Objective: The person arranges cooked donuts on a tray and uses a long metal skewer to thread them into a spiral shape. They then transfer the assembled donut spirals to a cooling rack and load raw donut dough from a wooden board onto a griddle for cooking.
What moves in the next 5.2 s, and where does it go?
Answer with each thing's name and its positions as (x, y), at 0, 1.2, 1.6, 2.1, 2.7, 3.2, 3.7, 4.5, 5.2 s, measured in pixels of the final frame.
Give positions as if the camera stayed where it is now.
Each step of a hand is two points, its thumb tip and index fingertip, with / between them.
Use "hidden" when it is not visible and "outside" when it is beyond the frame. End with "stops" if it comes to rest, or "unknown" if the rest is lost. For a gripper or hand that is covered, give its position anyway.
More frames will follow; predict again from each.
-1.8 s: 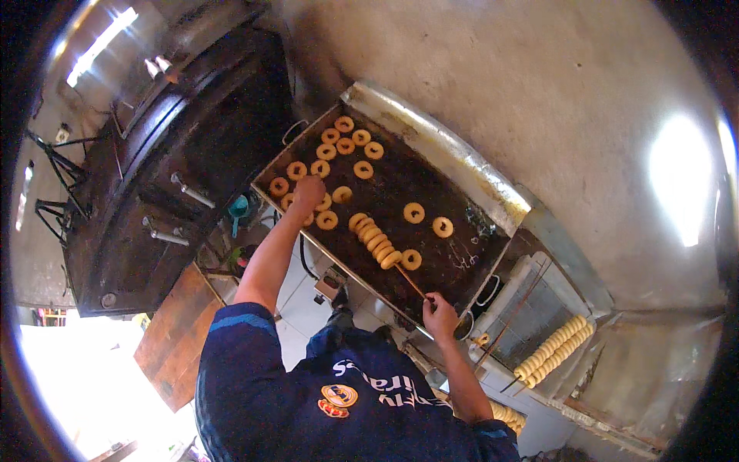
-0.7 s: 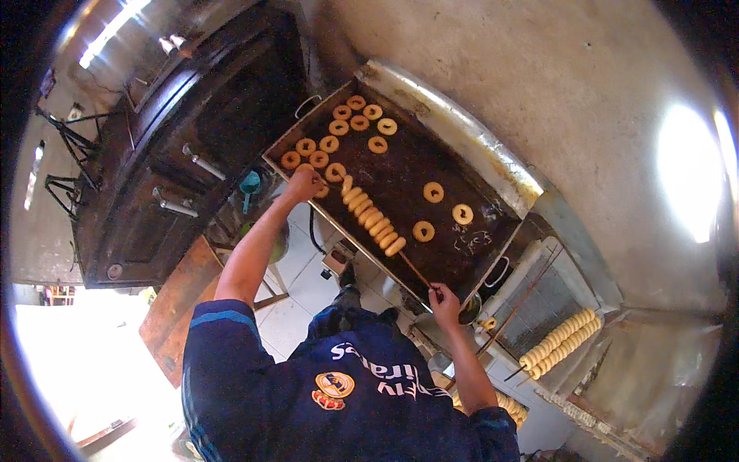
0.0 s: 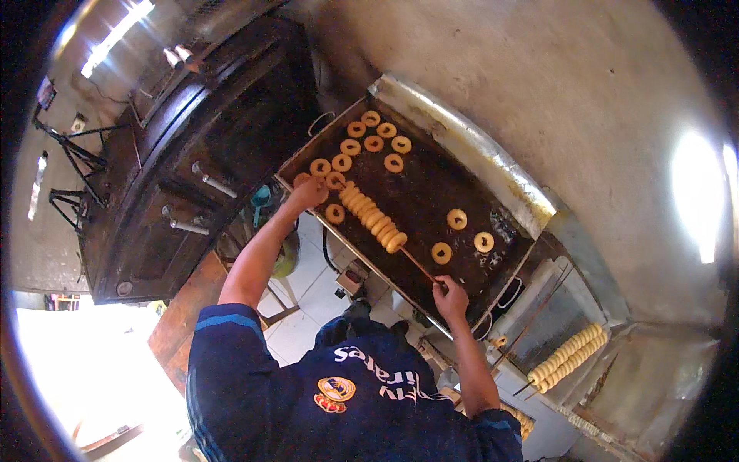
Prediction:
long donut skewer: (390, 234) (405, 260) (398, 246) (434, 281) (389, 223) (383, 212) (394, 244) (376, 217) (391, 208)
short thin stick: (331, 181) hidden (342, 190) hidden hidden hidden (331, 186) (338, 168) (344, 154)
left hand: (330, 183)/(328, 182) (324, 189)/(320, 191) (330, 183)/(328, 182) (382, 219)/(379, 219) (333, 171)/(328, 168) (320, 153)/(318, 150) (323, 188)/(321, 186) (313, 157)/(310, 159) (335, 140)/(334, 142)
right hand: (438, 285)/(442, 279) (448, 297)/(450, 292) (443, 293)/(445, 289) (462, 329)/(465, 325) (429, 273)/(433, 268) (425, 269)/(429, 264) (434, 283)/(440, 281) (417, 266)/(422, 262) (422, 255)/(428, 252)

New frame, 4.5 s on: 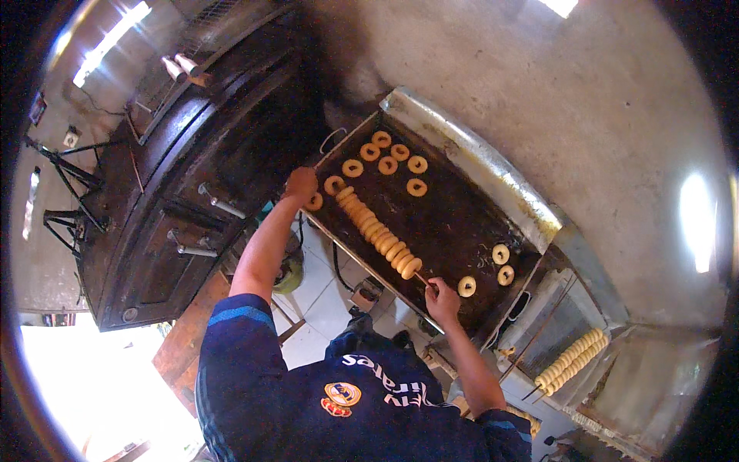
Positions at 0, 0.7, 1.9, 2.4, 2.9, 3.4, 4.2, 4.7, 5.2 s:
long donut skewer: (385, 240) (399, 229) (457, 240) (461, 247) (563, 353) stops
long donut skewer: (531, 344) (531, 344) (531, 344) (531, 344) (531, 344) (522, 341) (493, 345) (476, 355) (488, 339)
short thin stick: (342, 190) (346, 174) (333, 248) (360, 260) (424, 303) (459, 323) (467, 312) (471, 266) (501, 252)
left hand: (315, 179)/(312, 181) (337, 160)/(336, 161) (314, 257)/(316, 256) (340, 267)/(344, 266) (407, 305)/(406, 302) (445, 326)/(441, 322) (463, 313)/(459, 310) (469, 261)/(466, 257) (497, 247)/(493, 244)
right hand: (428, 287)/(432, 282) (432, 277)/(437, 272) (460, 300)/(463, 301) (436, 301)/(433, 301) (527, 375)/(525, 377) (516, 371)/(518, 372) (463, 406)/(473, 397) (455, 417)/(464, 405) (462, 391)/(471, 380)

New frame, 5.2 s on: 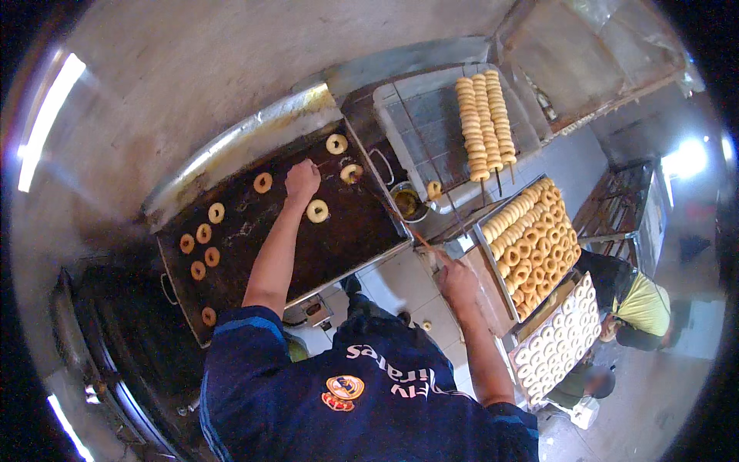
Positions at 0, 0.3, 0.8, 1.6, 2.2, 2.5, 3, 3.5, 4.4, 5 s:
long donut skewer: (401, 222) (392, 210) (370, 200) (355, 243) (363, 208) (325, 206) (283, 231) (261, 233) (242, 263) (252, 297)
short thin stick: (324, 164) (335, 165) (305, 160) (277, 221) (289, 172) (246, 195) (229, 231) (202, 228) (190, 268) (207, 326)
left hand: (316, 168)/(313, 169) (327, 164)/(326, 165) (296, 161)/(295, 162) (268, 221)/(266, 221) (279, 180)/(278, 181) (237, 201)/(236, 199) (218, 236)/(217, 235) (198, 237)/(199, 236) (176, 263)/(177, 266) (202, 329)/(202, 330)
right hand: (446, 270)/(439, 254) (425, 264)/(422, 250) (424, 255)/(420, 244) (433, 268)/(422, 258) (414, 237)/(405, 226) (391, 225)/(382, 217) (342, 238)/(334, 232) (326, 247)/(324, 239) (305, 260)/(297, 252) (313, 268)/(306, 265)

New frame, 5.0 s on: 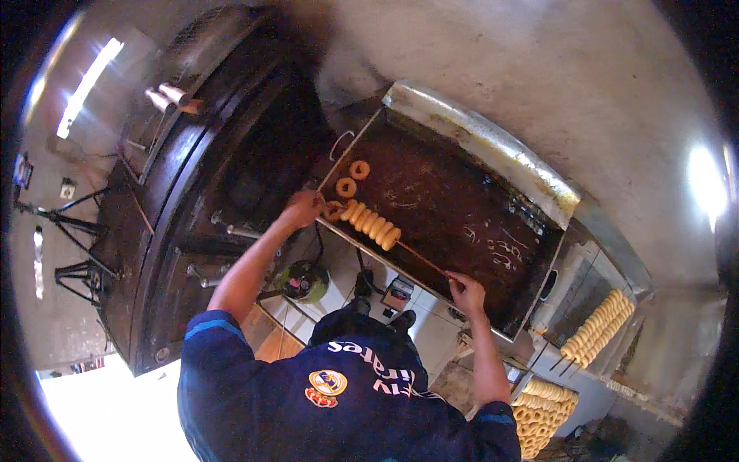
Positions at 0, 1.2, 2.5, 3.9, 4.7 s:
long donut skewer: (400, 243) (403, 234) (443, 210) (576, 327) (584, 321)
short thin stick: (330, 206) (332, 184) (402, 139) (303, 359) hidden
left hand: (325, 203)/(321, 201) (327, 174)/(324, 175) (388, 136)/(388, 135) (317, 370)/(315, 367) (278, 352)/(268, 342)
right hand: (454, 282)/(452, 274) (455, 278)/(453, 271) (461, 272)/(465, 274) (544, 346)/(555, 342) (426, 427)/(434, 420)

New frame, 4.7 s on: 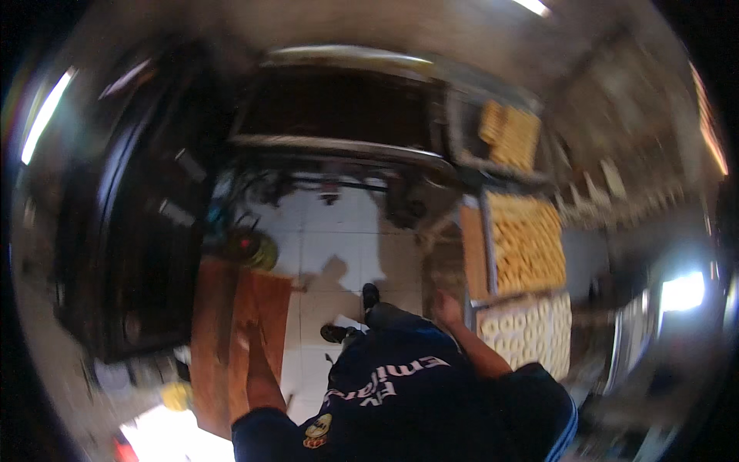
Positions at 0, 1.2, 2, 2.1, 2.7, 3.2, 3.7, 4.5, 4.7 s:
wooden board of raw donuts: (525, 335) (517, 351) (511, 344) (511, 345) (521, 347) (517, 303) (514, 299) (527, 291) (535, 291)
left hand: (252, 313)/(239, 312) (444, 337)/(444, 335) (402, 339)/(403, 338) (411, 342)/(411, 342) (465, 346)/(460, 354) (445, 357)/(458, 337) (458, 368)/(463, 342) (465, 361)/(463, 341) (477, 357)/(471, 336)
right hand: (436, 303)/(438, 292) (503, 409)/(499, 407) (511, 395)/(498, 395) (511, 397)/(499, 395) (509, 400)/(502, 394) (521, 368)/(515, 358) (529, 363)/(521, 361) (543, 205)/(536, 197) (552, 204)/(547, 196)

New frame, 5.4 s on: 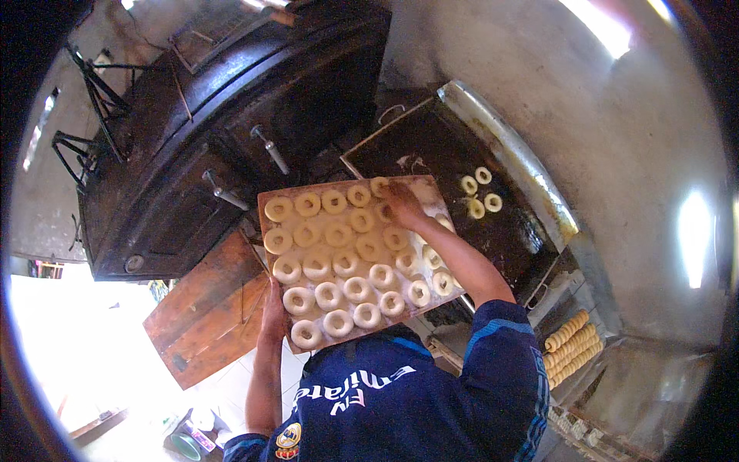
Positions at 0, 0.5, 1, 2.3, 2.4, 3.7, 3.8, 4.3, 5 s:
wooden board of raw donuts: (358, 259) (358, 258) (343, 257) (341, 253) stops
left hand: (271, 279)/(292, 274) (276, 277)/(296, 278) (248, 291)/(267, 284) (254, 281)/(275, 275) (254, 280)/(276, 276) (247, 276)/(268, 273) (246, 277)/(267, 274) (248, 276)/(268, 273) (251, 277)/(274, 275)
right hand: (389, 208)/(384, 190) (369, 213)/(363, 196) (444, 207)/(440, 194) (392, 249)/(383, 232) (390, 243)/(381, 230) (435, 274)/(425, 262) (435, 264)/(425, 256) (408, 277)/(401, 264) (383, 284)/(385, 270)

